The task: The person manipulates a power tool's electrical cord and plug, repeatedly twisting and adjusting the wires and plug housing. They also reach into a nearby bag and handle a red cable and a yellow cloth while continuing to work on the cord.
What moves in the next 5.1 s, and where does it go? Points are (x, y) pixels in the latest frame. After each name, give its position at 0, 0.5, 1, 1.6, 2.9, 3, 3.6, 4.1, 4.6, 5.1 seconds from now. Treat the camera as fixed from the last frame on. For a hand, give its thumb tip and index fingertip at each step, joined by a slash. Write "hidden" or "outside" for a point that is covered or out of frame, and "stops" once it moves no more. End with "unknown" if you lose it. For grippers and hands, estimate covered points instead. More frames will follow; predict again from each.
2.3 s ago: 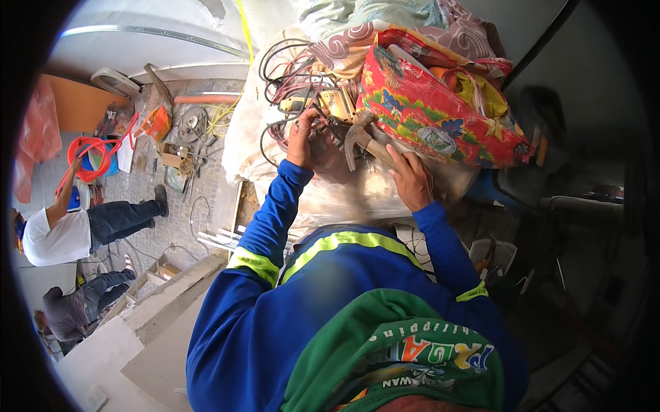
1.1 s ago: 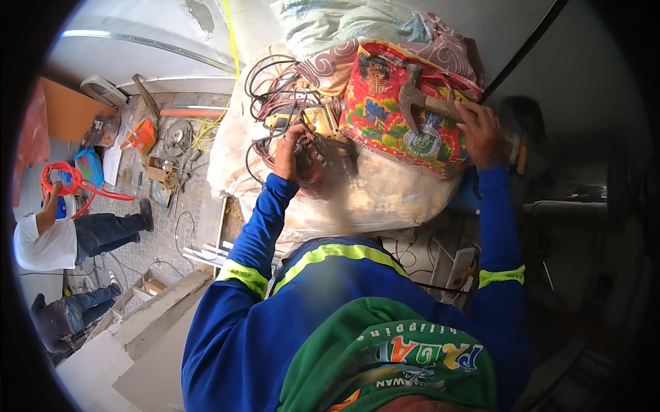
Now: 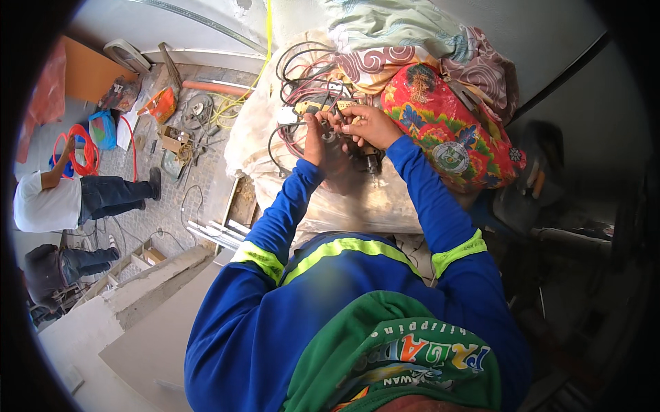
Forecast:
orange corded power drill: (334, 160) (338, 166) (338, 172) (337, 172) (315, 181) (314, 181) (322, 184) (329, 186) (316, 189) (319, 173)
dark metal drill bit: hidden (333, 123) (331, 127) (334, 131) (301, 127) (299, 125) (317, 126) (328, 128) (361, 168) hidden
small metal chuck key: (339, 121) (350, 133) (348, 130) (350, 134) (355, 138) (354, 131) (348, 124) hidden hidden hidden
left hand: (302, 114)/(332, 120) (343, 150)/(336, 131) (344, 158)/(330, 132) (341, 158)/(332, 139) (317, 146)/(314, 135) (315, 145)/(314, 136) (333, 140)/(327, 122) (345, 144)/(339, 136) (314, 147)/(312, 144) (287, 113)/(293, 109)
right hand: (345, 129)/(341, 117) (355, 136)/(357, 131) (351, 138)/(346, 134) (353, 142)/(350, 134) (361, 143)/(359, 131) (361, 139)/(358, 119) (359, 125)/(350, 113) (340, 130)/(338, 120) (361, 154)/(352, 152) (325, 216)/(322, 175)

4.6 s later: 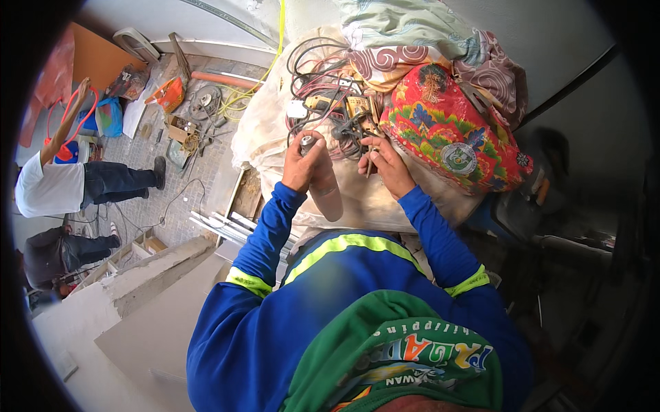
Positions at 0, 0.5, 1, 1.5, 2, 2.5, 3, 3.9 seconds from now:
orange corded power drill: (323, 183) (327, 167) (343, 172) (344, 175) (440, 179) (445, 190) (455, 182) (482, 180)
left hand: (323, 142)/(322, 138) (298, 106)/(304, 102) (318, 125)/(323, 110) (317, 115)/(328, 101) (354, 105)/(335, 101) (289, 57)/(291, 65) (285, 32)/(284, 33) (319, 128)/(322, 110)
right hand: (370, 151)/(361, 148) (331, 211)/(330, 170) (349, 217)/(342, 182) (356, 219)/(343, 185) (440, 229)/(430, 189) (442, 232)/(437, 197) (449, 225)/(446, 187) (480, 224)/(472, 179)

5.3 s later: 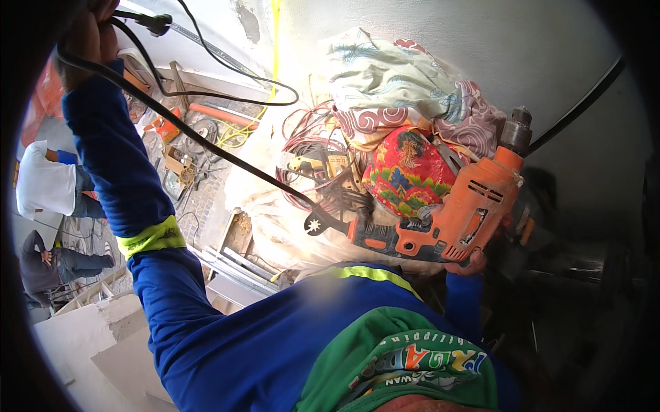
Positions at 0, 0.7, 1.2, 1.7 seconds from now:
orange corded power drill: (476, 206) (360, 195) (279, 199) (495, 77)
right hand: (464, 253)/(460, 219) (369, 246)/(357, 207) (282, 266)/(291, 202) (400, 262)/(416, 219)

